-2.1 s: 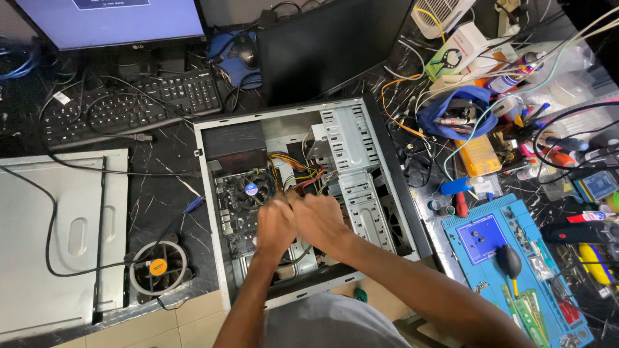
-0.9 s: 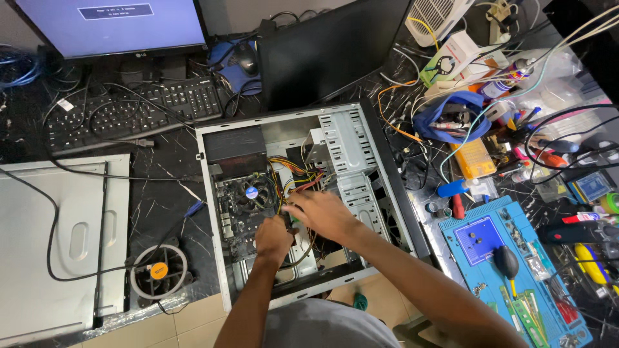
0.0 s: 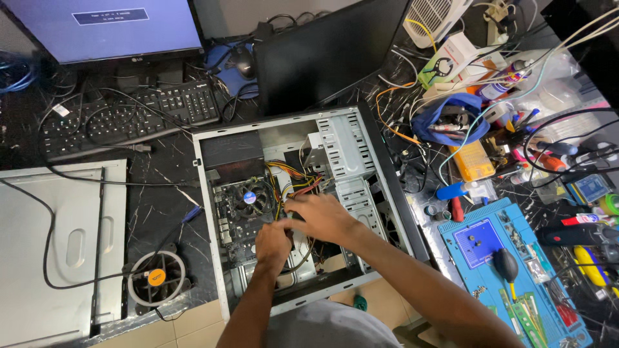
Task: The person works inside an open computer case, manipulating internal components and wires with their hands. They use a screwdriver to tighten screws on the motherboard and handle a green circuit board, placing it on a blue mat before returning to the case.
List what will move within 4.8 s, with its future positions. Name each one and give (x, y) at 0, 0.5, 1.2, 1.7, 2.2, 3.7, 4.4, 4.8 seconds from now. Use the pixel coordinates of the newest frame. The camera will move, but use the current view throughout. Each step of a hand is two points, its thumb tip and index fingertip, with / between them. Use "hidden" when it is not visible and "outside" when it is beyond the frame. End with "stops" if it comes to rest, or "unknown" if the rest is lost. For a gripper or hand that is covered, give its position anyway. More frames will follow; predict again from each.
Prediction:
green and black screwdriver: (296, 217) (303, 214) (320, 210) (323, 211) (326, 212) (511, 256) (513, 316) (484, 275)
left hand: (283, 241)/(283, 244) (289, 243)/(287, 248) (287, 249)/(285, 248) (287, 249)/(287, 245) (286, 248)/(285, 244) (475, 244)/(462, 245) (481, 307)/(475, 309) (454, 291)/(448, 294)
right hand: (282, 233)/(285, 221) (295, 231)/(294, 216) (317, 227)/(314, 211) (318, 229)/(316, 210) (320, 225)/(319, 209) (480, 245)/(479, 244) (494, 297)/(487, 304) (469, 270)/(467, 279)

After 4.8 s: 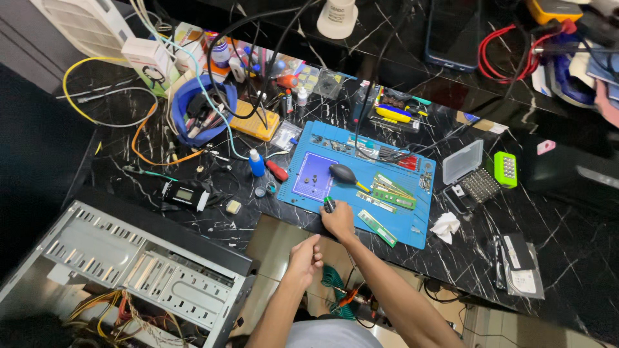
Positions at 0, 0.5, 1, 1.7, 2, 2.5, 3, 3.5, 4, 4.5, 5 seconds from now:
green and black screwdriver: (329, 205) (338, 187) (336, 194) (336, 196) (337, 196) (318, 214) stops
motherboard with CPU fan: (116, 338) (116, 338) (116, 338) (116, 338) (116, 338) (116, 338) (116, 338) (116, 338) outside outside outside
left hand: (322, 237)/(322, 243) (315, 234)/(317, 235) (319, 241)/(321, 241) (299, 243)/(304, 243) (285, 247)/(291, 247) (227, 256)/(236, 243) outside outside outside outside outside
right hand: (319, 210)/(325, 217) (335, 198)/(340, 186) (336, 201)/(334, 188) (332, 203)/(333, 182) (335, 202)/(337, 186) (265, 198)/(268, 183) outside outside/(99, 343) outside/(86, 344) outside outside

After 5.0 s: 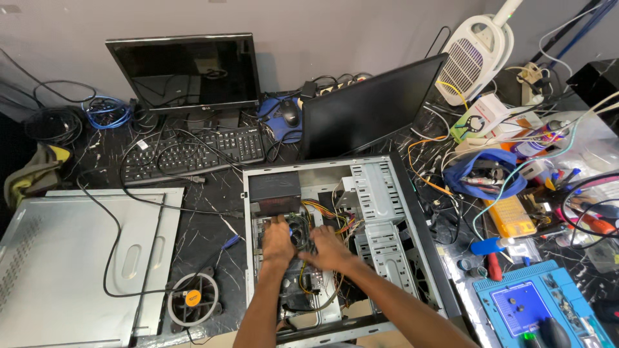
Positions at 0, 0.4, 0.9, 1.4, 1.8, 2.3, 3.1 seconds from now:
motherboard with CPU fan: (287, 254) (292, 256) (299, 267) (297, 264) (297, 266) (299, 268) (331, 225)
bundle of colored power wires: (327, 216) (327, 216) (327, 216) (336, 223) (334, 222) (333, 221) (352, 289)
left hand: (291, 256)/(283, 229) (295, 253)/(286, 229) (301, 255)/(292, 236) (297, 252)/(288, 236) (296, 254)/(287, 237) (298, 260)/(288, 241) (339, 232)/(333, 188)
right hand: (300, 261)/(311, 245) (305, 266)/(314, 255) (320, 267)/(326, 262) (331, 266)/(331, 261) (313, 255)/(316, 251) (327, 236)/(326, 230) (369, 185)/(363, 198)

